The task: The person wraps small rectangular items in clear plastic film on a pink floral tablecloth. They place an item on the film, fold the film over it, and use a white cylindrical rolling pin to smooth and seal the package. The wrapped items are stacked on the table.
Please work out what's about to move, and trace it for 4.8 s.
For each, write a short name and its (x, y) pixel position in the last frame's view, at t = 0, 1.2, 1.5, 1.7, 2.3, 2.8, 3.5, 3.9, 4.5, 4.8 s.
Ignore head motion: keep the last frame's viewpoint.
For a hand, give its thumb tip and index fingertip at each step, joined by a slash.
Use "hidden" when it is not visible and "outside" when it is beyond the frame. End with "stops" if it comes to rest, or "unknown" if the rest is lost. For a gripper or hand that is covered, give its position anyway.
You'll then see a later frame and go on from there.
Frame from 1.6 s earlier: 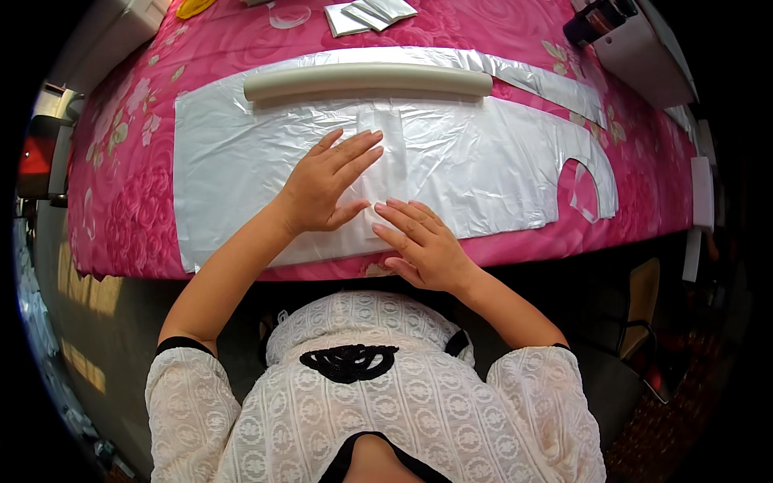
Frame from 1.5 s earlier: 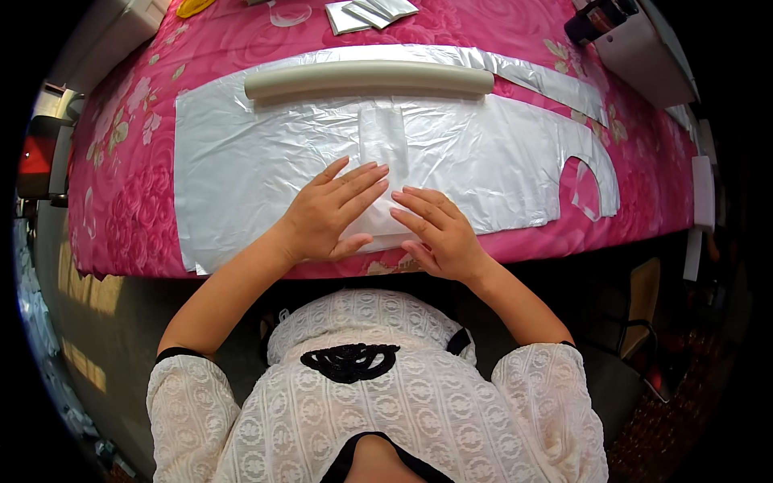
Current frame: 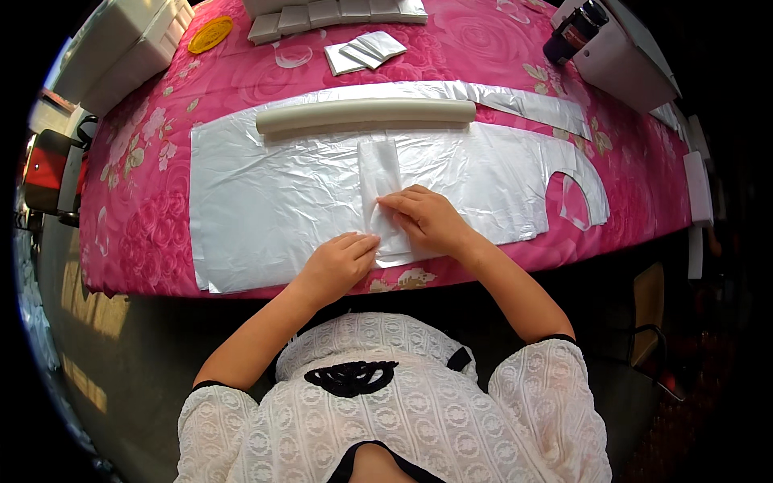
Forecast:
thin white plastic apron: (385, 199) (385, 215) (376, 196) (377, 194) (381, 192) (382, 191) (378, 187) (366, 196) (339, 116) (389, 55)
left hand: (370, 260)/(372, 252) (366, 247)/(375, 218) (367, 217)/(349, 186) (366, 206)/(339, 173) (408, 220)/(386, 165) (413, 228)/(379, 162) (376, 205)/(327, 152) (318, 318)/(328, 318) (295, 162)/(289, 139) (346, 60)/(335, 68)
right hand: (400, 216)/(382, 199) (412, 226)/(396, 217) (398, 198)/(401, 203) (395, 191)/(405, 203) (398, 187)/(408, 207) (397, 186)/(407, 207) (406, 210)/(416, 201) (334, 212)/(337, 174) (355, 115)/(356, 111) (392, 55)/(404, 48)

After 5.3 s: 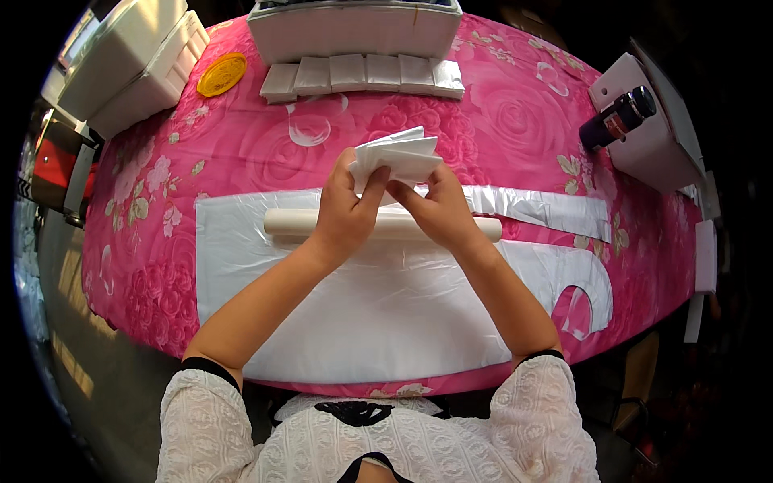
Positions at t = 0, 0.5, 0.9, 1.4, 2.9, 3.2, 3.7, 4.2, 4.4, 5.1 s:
white cylindrical rolling pin: (384, 226) (384, 226) (384, 226) (384, 226) (384, 226) (384, 226) (405, 277) (423, 304) (428, 307) (440, 324)
stack of folded white plastic packets: (396, 157) (368, 295) (348, 263) (281, 122) (277, 120) stops
thin white plastic apron: hidden hidden hidden hidden hidden hidden (397, 286) (397, 286) (451, 289) (468, 318)
left hand: (384, 172)/(381, 158) (383, 314)/(350, 266) (331, 267)/(329, 251) (272, 121)/(275, 124) (275, 75)/(264, 87) (255, 96)/(248, 93) (389, 334)/(391, 285) (430, 343)/(428, 296) (433, 346)/(433, 301) (458, 354)/(461, 317)
right hand: (387, 190)/(392, 157) (367, 307)/(374, 257) (359, 295)/(360, 264) (361, 321)/(357, 291) (358, 325)/(350, 303) (397, 285)/(394, 254) (423, 339)/(442, 307) (532, 281)/(545, 254) (585, 268)/(594, 256) (533, 302)/(541, 297)

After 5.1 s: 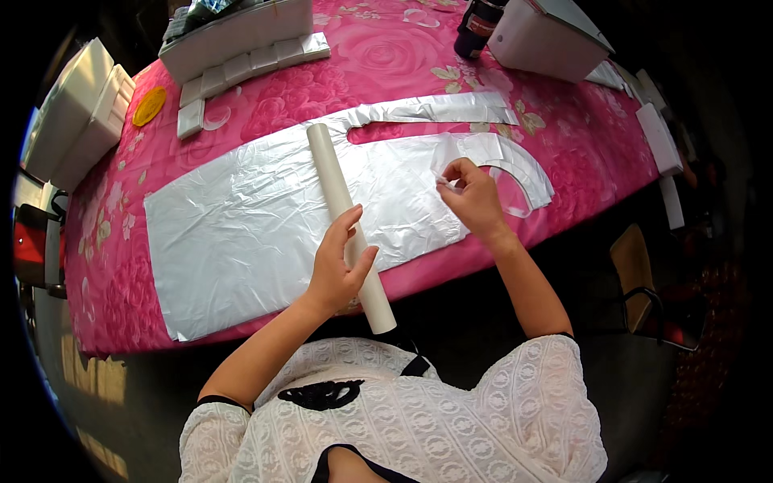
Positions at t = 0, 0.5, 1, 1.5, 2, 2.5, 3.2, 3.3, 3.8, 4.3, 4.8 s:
white cylindrical rolling pin: (347, 223) (343, 226) (361, 222) stops
thin white plastic apron: (368, 208) (312, 234) (280, 234) (278, 233) (278, 233) (275, 234) (259, 236) (264, 221) (231, 240) (251, 233) (266, 229)
left hand: (372, 246)/(364, 211) (234, 238)/(241, 248) (199, 252)/(197, 245) (350, 244)/(341, 204) (362, 255)/(342, 207) (361, 259)/(340, 208) (368, 255)/(348, 206) (368, 249)/(350, 204) (264, 314)/(256, 275) (188, 280)/(189, 261) (359, 250)/(347, 208)
right hand: (442, 186)/(449, 180) (372, 310)/(395, 293) (391, 304)/(406, 305) (396, 303)/(409, 304) (341, 183)/(362, 196) (431, 74)/(418, 76) (197, 170)/(197, 157) (172, 239)/(174, 214) (294, 252)/(279, 212) (369, 263)/(356, 232) (372, 265)/(357, 233)

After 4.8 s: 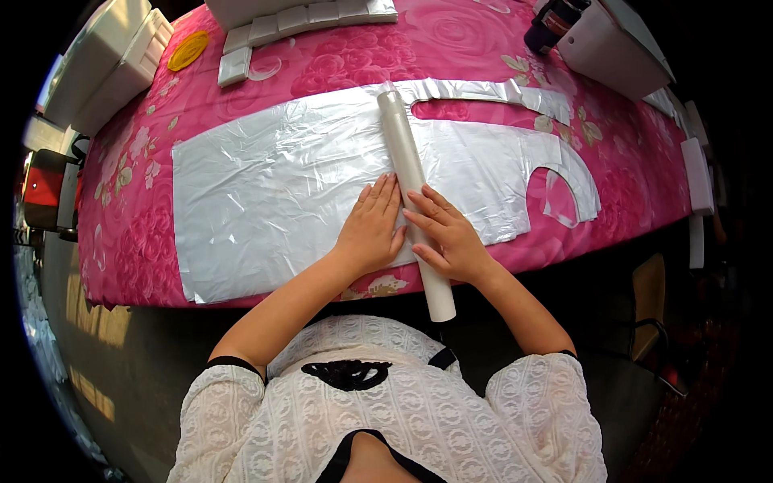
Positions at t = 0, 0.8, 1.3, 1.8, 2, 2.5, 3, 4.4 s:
white cylindrical rolling pin: (414, 200) (290, 231) (227, 240) (200, 250) (192, 253) (241, 192) (267, 204) (295, 265)
thin white plastic apron: (308, 196) (241, 213) (220, 213) (190, 222) (186, 222) (234, 151) (270, 168) (307, 227)
left hand: (403, 230)/(396, 184) (268, 321)/(273, 305) (234, 329)/(250, 322) (247, 325)/(241, 315) (240, 334)/(243, 317) (285, 304)/(285, 280) (262, 316)/(294, 301) (277, 327)/(294, 324)
right hand: (417, 249)/(407, 214) (315, 267)/(293, 252) (225, 293)/(212, 265) (199, 292)/(182, 266) (188, 270)/(181, 218) (208, 185)/(231, 160) (245, 213)/(261, 188) (341, 153)/(345, 161)

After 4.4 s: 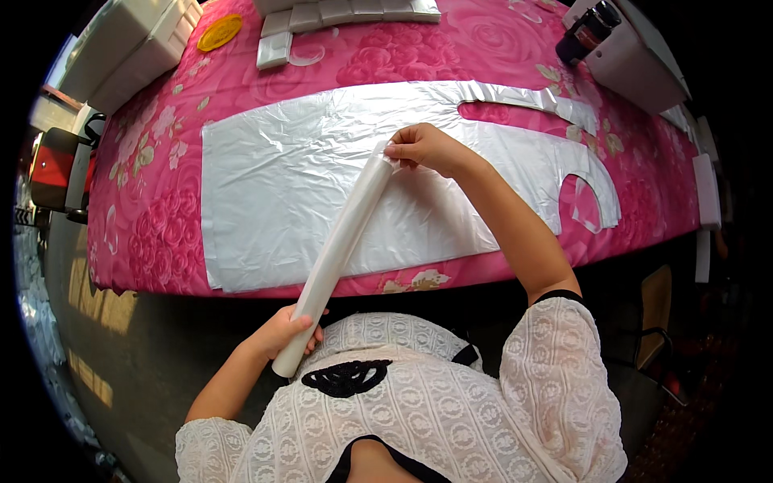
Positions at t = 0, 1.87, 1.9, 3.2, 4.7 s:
white cylindrical rolling pin: (335, 256) (369, 191) (369, 191) (369, 191) (369, 183)
thin white plastic apron: (355, 217) (367, 156) stops
flat pile of white plastic aprons: (405, 187) (351, 169) (352, 169) (386, 175) (402, 164)
left hand: (311, 320)/(324, 318) (223, 196)/(208, 182) (222, 190)/(207, 178) (210, 149)/(212, 159) (359, 279)/(368, 224)
right hand: (387, 146)/(389, 154) (471, 118)/(471, 105) (470, 116)/(470, 103) (445, 102)/(453, 90) (391, 207)/(381, 172)

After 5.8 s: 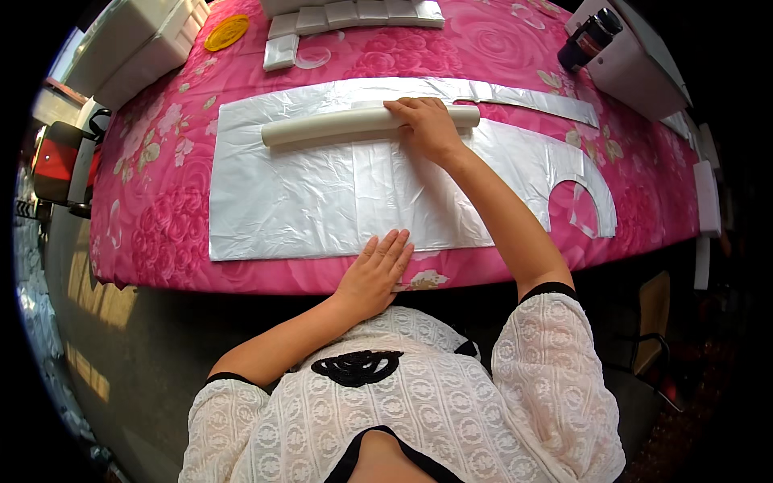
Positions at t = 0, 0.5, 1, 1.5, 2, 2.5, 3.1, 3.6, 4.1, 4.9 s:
thin white plastic apron: (378, 193) (375, 203) (375, 202) (375, 194) (373, 162) (372, 163) (374, 170) (375, 189) (370, 180) (376, 193)
left hand: (400, 291)/(409, 248) (367, 292)/(371, 278) (362, 260)/(366, 234) (359, 222)/(365, 201) (390, 227)/(373, 178) (380, 215)/(369, 171) (364, 216)/(374, 197) (362, 225)/(366, 201) (359, 186)/(339, 163) (403, 223)/(368, 156)
right hand: (406, 126)/(387, 107) (393, 228)/(370, 214) (393, 224)/(375, 212) (396, 210)/(386, 202) (386, 180)/(396, 191) (389, 193)/(379, 164) (400, 188)/(381, 184) (396, 206)/(388, 201) (383, 179)/(394, 193) (398, 200)/(410, 193)

